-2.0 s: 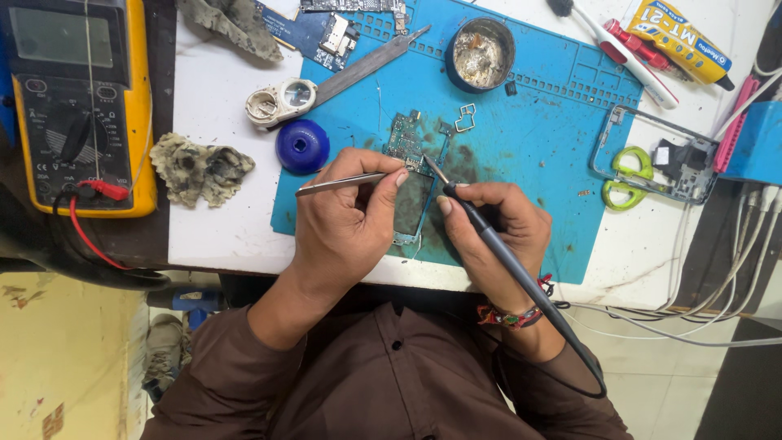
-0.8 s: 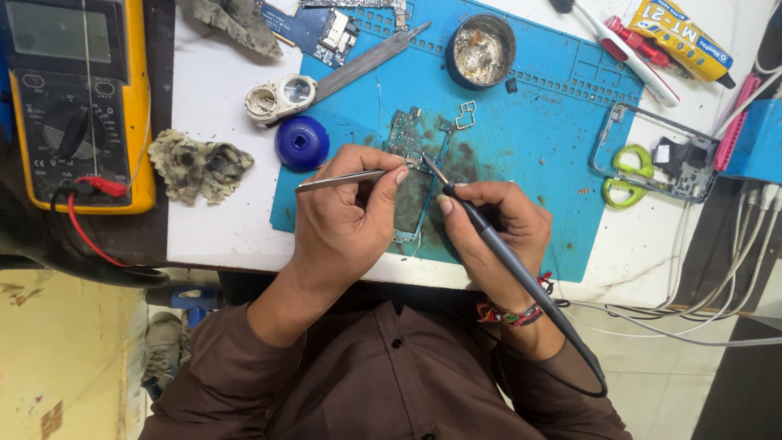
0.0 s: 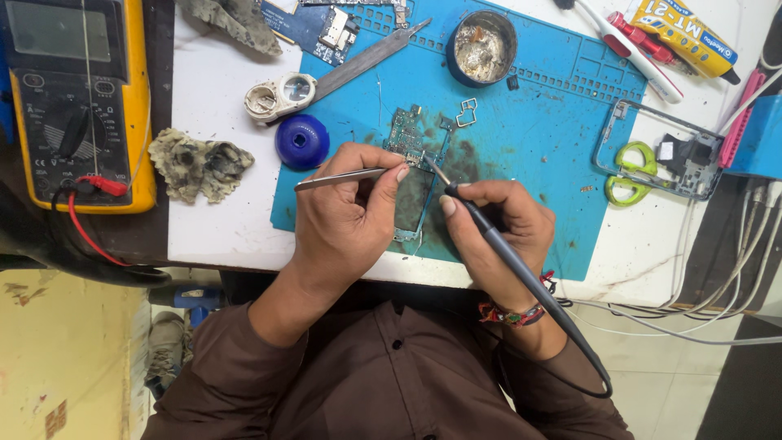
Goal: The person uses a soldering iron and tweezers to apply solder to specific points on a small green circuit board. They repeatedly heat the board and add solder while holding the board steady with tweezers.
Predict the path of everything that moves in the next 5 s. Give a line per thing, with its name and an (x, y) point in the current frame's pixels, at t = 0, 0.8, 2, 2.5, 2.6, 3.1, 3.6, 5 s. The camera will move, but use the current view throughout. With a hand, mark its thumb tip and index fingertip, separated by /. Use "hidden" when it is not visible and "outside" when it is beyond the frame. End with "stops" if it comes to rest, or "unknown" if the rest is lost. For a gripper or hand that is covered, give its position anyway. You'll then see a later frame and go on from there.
grey soldering iron: (507, 252) (507, 254) (507, 257) (508, 256) (509, 254) (506, 249) (528, 254) (443, 238)
metal tweezers: (349, 176) (350, 175) (350, 175) (354, 176) (352, 175) (350, 174) (349, 172) (306, 194)
small green circuit board: (413, 147) (413, 147) (413, 147) (413, 147) (413, 147) (413, 147) (413, 147) (420, 177)
left hand: (402, 166)/(394, 163) (402, 165)/(394, 162) (401, 165)/(393, 162) (403, 166)/(395, 163) (403, 166)/(394, 163) (402, 165)/(394, 162) (401, 165)/(392, 160) (362, 174)/(345, 161)
right hand: (450, 199)/(465, 190) (447, 204)/(463, 197) (451, 207)/(463, 202) (453, 203)/(466, 196) (452, 205)/(464, 201) (453, 195)/(468, 188) (475, 202)/(489, 197) (405, 209)/(433, 156)

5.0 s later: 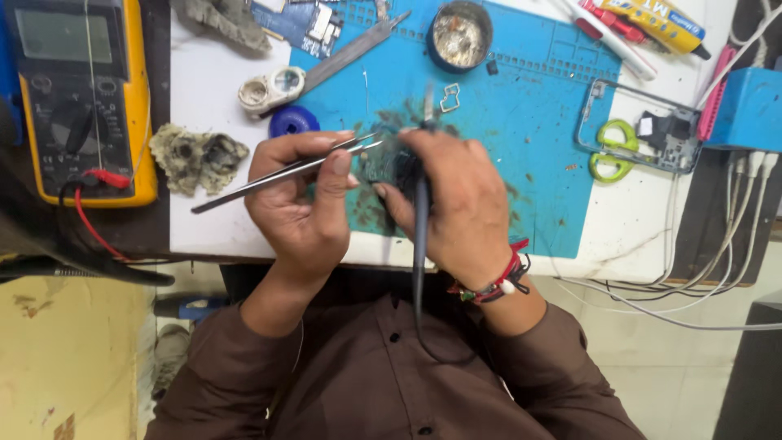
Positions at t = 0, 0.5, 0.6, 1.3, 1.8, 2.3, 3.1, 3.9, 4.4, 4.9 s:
grey soldering iron: (422, 214) (413, 209) (418, 213) (466, 242) (465, 240) (466, 239) (466, 236) (469, 235) stops
metal tweezers: (287, 174) (286, 162) (287, 166) (316, 166) (320, 169) stops
left hand: (340, 153)/(323, 142) (343, 148)/(329, 137) (344, 150)/(332, 138) (362, 151)/(354, 143) (366, 152)/(358, 145) stops
right hand: (385, 189)/(408, 135) (378, 192)/(410, 136) (386, 200)/(407, 139) (414, 195)/(426, 186) (412, 196)/(424, 187) (414, 192)/(427, 182) (416, 189)/(431, 179) (419, 185)/(433, 176) (418, 185)/(433, 177) (426, 186)/(440, 178)

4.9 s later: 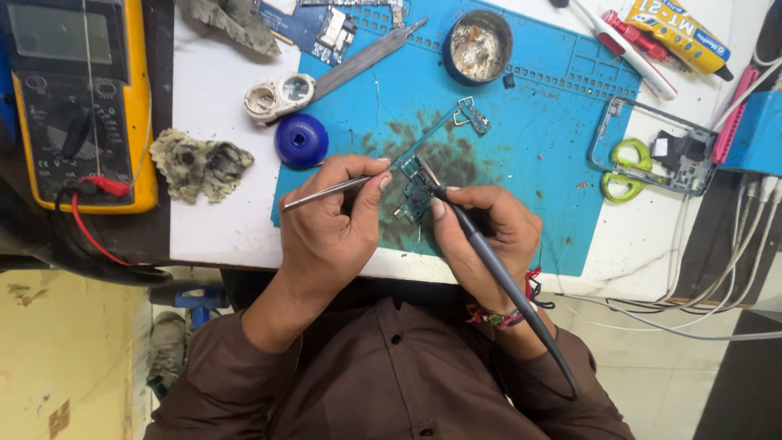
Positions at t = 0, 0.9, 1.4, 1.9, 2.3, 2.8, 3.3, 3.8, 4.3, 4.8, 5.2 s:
metal tweezers: (337, 188) (188, 332) (251, 358) (308, 315) (525, 242) (575, 232) (508, 228) (497, 233) (496, 232) (504, 246) (563, 224)
left hand: (384, 171)/(377, 163) (238, 322)/(230, 284) (299, 356)/(310, 320) (355, 307)/(365, 297) (469, 271)/(459, 252) (357, 191)/(339, 169) (439, 227)/(407, 154) (433, 222)/(408, 157) (433, 223)/(408, 157) (431, 234)/(430, 213) (431, 249)/(411, 238)

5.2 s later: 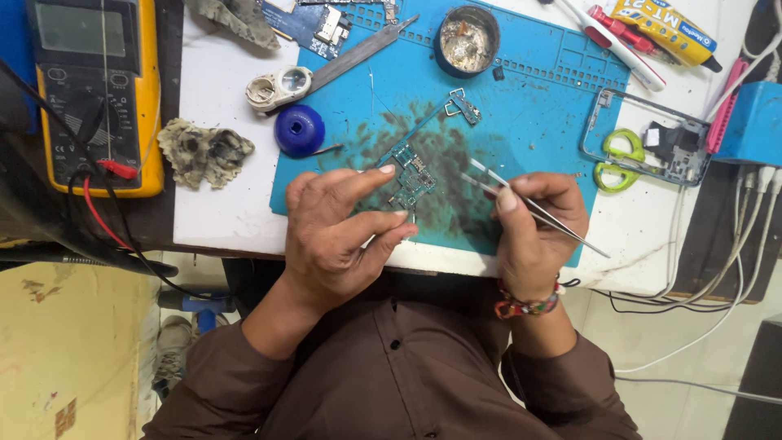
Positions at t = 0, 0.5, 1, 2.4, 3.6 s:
metal tweezers: (538, 210) (569, 205) (579, 207) (488, 181) (480, 233)
left hand: (410, 235)/(390, 225) (411, 213)/(386, 156) (423, 219)/(390, 162) (384, 201)/(369, 193) (400, 209)/(391, 197)
right hand: (509, 192)/(525, 184) (538, 187)/(553, 171) (558, 181)/(568, 166) (469, 192)/(499, 139) (453, 225)/(455, 209)

